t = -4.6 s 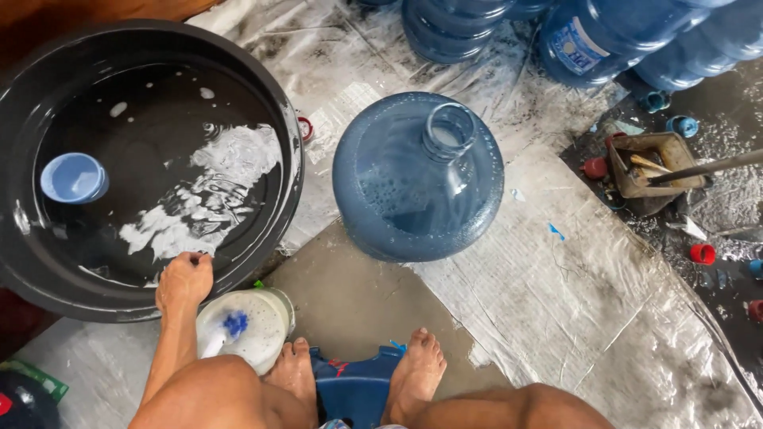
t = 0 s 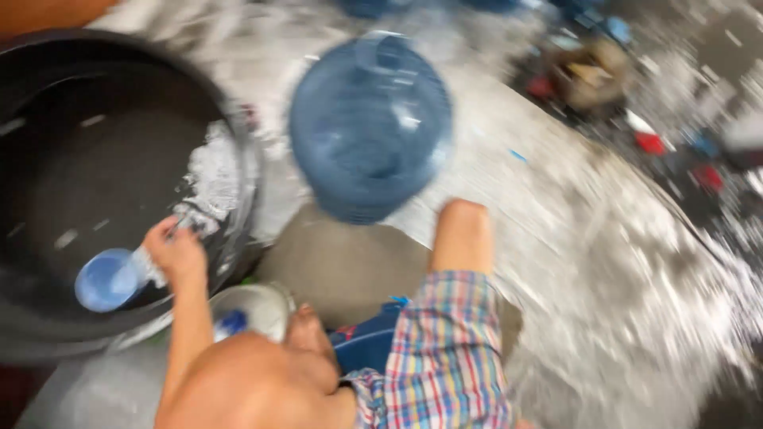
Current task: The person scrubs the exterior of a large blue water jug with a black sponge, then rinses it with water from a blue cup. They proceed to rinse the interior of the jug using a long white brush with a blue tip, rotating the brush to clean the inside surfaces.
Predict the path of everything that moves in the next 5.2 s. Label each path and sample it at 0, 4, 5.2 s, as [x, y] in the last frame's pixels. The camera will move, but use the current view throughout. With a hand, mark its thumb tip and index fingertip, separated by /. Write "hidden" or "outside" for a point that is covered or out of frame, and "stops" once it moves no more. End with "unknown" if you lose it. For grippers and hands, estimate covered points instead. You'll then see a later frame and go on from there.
long white brush with blue tip: [224, 329] [204, 349] outside
left hand: [186, 227]/[177, 220] outside/[210, 411] [253, 107]/[239, 101]

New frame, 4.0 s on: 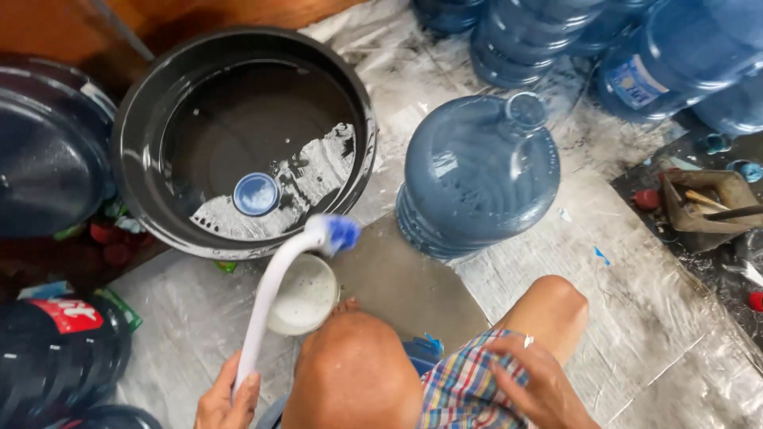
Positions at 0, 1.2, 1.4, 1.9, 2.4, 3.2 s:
large blue water jug: [477, 176] [477, 176] [477, 176] [477, 176] [477, 176] [509, 135]
long white brush with blue tip: [265, 304] [191, 176] [181, 196] [277, 162] [327, 167] [324, 250]
left hand: [252, 377]/[252, 352] [427, 120]/[410, 118] [403, 133]/[391, 130] [262, 210]/[248, 197] [324, 197]/[312, 166] [338, 359]/[297, 267]
right hand: [495, 371]/[486, 351] outside [438, 24]/[416, 73] outside [594, 128]/[577, 134] [522, 104]/[488, 105]

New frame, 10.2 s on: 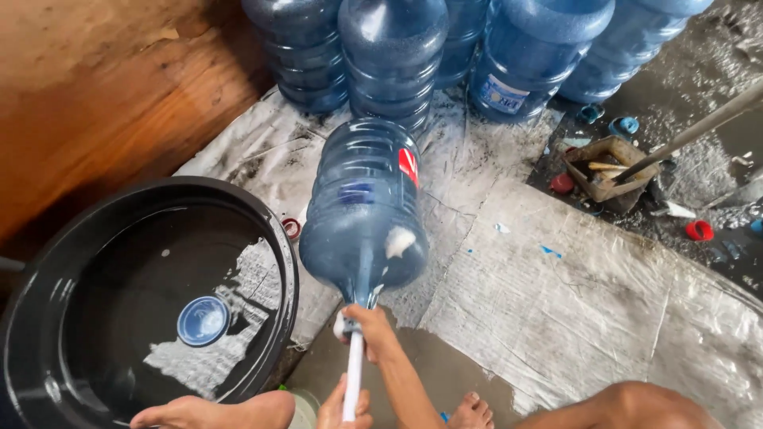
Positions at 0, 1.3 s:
long white brush with blue tip: [354, 363] [348, 385]
left hand: [346, 376]/[359, 410] [361, 382]/[357, 374]

